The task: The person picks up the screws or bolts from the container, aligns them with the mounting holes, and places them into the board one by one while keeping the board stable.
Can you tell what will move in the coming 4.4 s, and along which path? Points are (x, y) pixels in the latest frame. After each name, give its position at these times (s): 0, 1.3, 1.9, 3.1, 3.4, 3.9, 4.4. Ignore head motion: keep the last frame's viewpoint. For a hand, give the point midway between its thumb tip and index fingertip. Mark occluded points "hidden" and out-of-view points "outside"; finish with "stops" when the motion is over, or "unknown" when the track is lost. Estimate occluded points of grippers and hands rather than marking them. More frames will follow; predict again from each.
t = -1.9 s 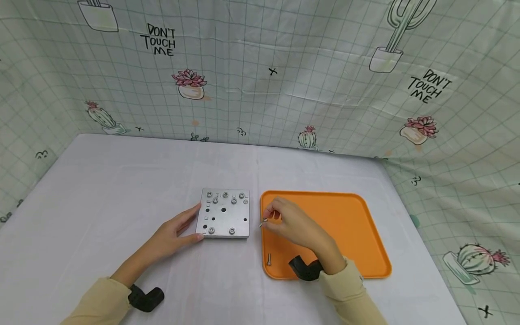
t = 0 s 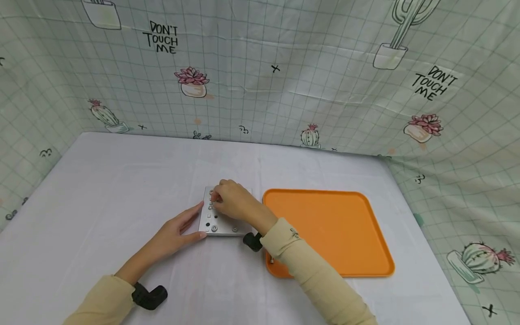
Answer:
small silver bolt: (272, 260) (272, 260) (272, 260) (275, 258) (268, 250) (257, 235) (227, 218)
right hand: (217, 203) (275, 256) (273, 260) (276, 258) (277, 255) (263, 233) (229, 218)

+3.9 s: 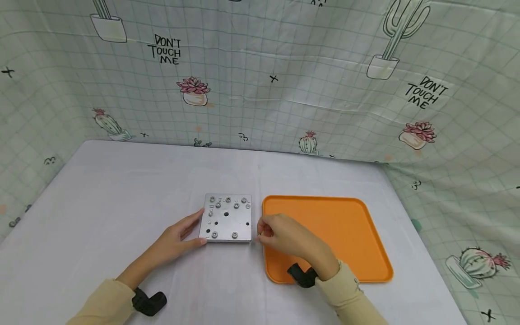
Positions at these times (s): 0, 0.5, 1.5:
small silver bolt: (256, 239) (227, 222) hidden
right hand: (262, 237) (228, 223) (208, 226)

